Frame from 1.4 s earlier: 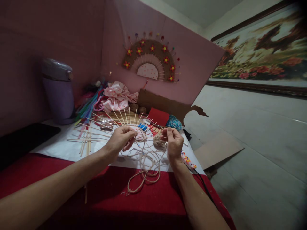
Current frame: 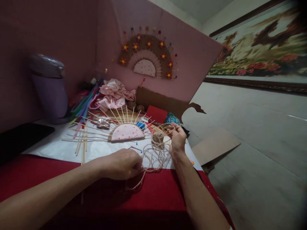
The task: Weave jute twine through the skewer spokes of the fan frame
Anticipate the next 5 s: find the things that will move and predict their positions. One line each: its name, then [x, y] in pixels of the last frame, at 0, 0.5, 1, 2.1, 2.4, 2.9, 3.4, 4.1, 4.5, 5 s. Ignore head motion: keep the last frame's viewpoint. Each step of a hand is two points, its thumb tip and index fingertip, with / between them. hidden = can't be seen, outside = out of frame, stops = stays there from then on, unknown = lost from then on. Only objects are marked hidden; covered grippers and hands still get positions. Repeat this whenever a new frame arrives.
loose jute twine strand: [151, 160] [151, 160] [142, 154] [149, 153] [148, 153] [149, 155] [150, 153] [150, 155] [145, 158] [144, 157]
left hand: [137, 173]/[137, 175] [130, 172]/[131, 176] [145, 141]/[142, 139] [144, 138]/[139, 145] [143, 137]/[140, 144] [146, 143]/[143, 147] [146, 144]/[144, 147] [144, 142]/[143, 149] [144, 145]/[141, 146] [146, 140]/[141, 146]
right hand: [171, 129]/[173, 124] [173, 127]/[170, 123] [145, 142]/[140, 147] [162, 126]/[161, 132] [153, 132]/[150, 131] [157, 128]/[155, 132] [162, 125]/[162, 130] [167, 126]/[168, 123] [145, 143]/[136, 136] [144, 142]/[139, 140]

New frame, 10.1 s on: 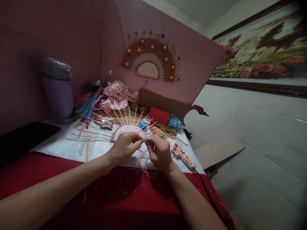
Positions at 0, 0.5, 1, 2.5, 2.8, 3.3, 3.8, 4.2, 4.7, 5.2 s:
left hand: [143, 141]/[142, 147] [142, 144]/[145, 147] [147, 141]/[144, 145] [148, 138]/[143, 142] [149, 140]/[143, 143] [149, 142]/[142, 144] [147, 146]/[144, 151] [146, 144]/[144, 152] [144, 146]/[146, 147] [146, 144]/[147, 147]
right hand: [147, 143]/[144, 143] [148, 144]/[146, 147] [156, 137]/[153, 144] [149, 139]/[147, 146] [146, 138]/[146, 151] [144, 140]/[145, 149] [152, 135]/[153, 146] [150, 138]/[147, 137] [147, 140]/[145, 144] [148, 140]/[145, 142]

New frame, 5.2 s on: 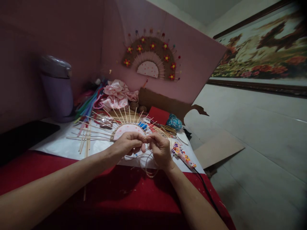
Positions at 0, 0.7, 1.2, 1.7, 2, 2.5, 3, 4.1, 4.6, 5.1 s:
left hand: [146, 143]/[147, 146] [146, 138]/[143, 149] [148, 141]/[145, 145] [147, 139]/[144, 146] [147, 140]/[144, 146] [145, 141]/[145, 145] [142, 145]/[145, 144] [142, 143]/[144, 142] [144, 137]/[147, 129] [142, 140]/[145, 141]
right hand: [148, 139]/[145, 142] [147, 140]/[144, 142] [147, 141]/[144, 142] [147, 141]/[144, 143] [147, 141]/[144, 142] [148, 140]/[145, 141] [147, 140]/[145, 142] [169, 124]/[170, 133] [163, 127]/[152, 138] [150, 137]/[149, 140]

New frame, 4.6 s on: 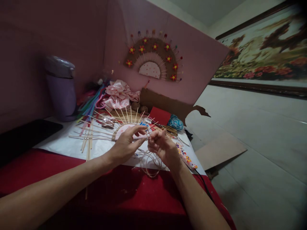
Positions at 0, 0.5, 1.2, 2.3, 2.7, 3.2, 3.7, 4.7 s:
loose jute twine strand: [150, 158] [150, 158] [148, 154] [144, 147] [144, 151] [145, 149] stops
left hand: [146, 137]/[149, 129] [144, 140]/[147, 141] [146, 135]/[145, 139] [144, 136]/[142, 142] stops
right hand: [164, 128]/[153, 138] [151, 138]/[151, 140] [149, 137]/[148, 140] [147, 142]/[144, 142] [146, 142]/[143, 144] [146, 139]/[145, 144] [145, 141]/[142, 146] [145, 138]/[144, 145]

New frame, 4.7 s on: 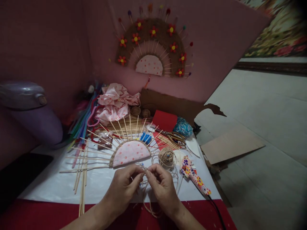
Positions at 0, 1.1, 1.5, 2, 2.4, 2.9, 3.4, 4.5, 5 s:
right hand: [147, 171]/[147, 178] [147, 172]/[145, 175] [146, 171]/[146, 172] [147, 171]/[148, 170] [147, 172]/[146, 173] [146, 179]/[146, 182] [145, 178]/[146, 183] [146, 174]/[148, 177] [145, 177]/[146, 181]

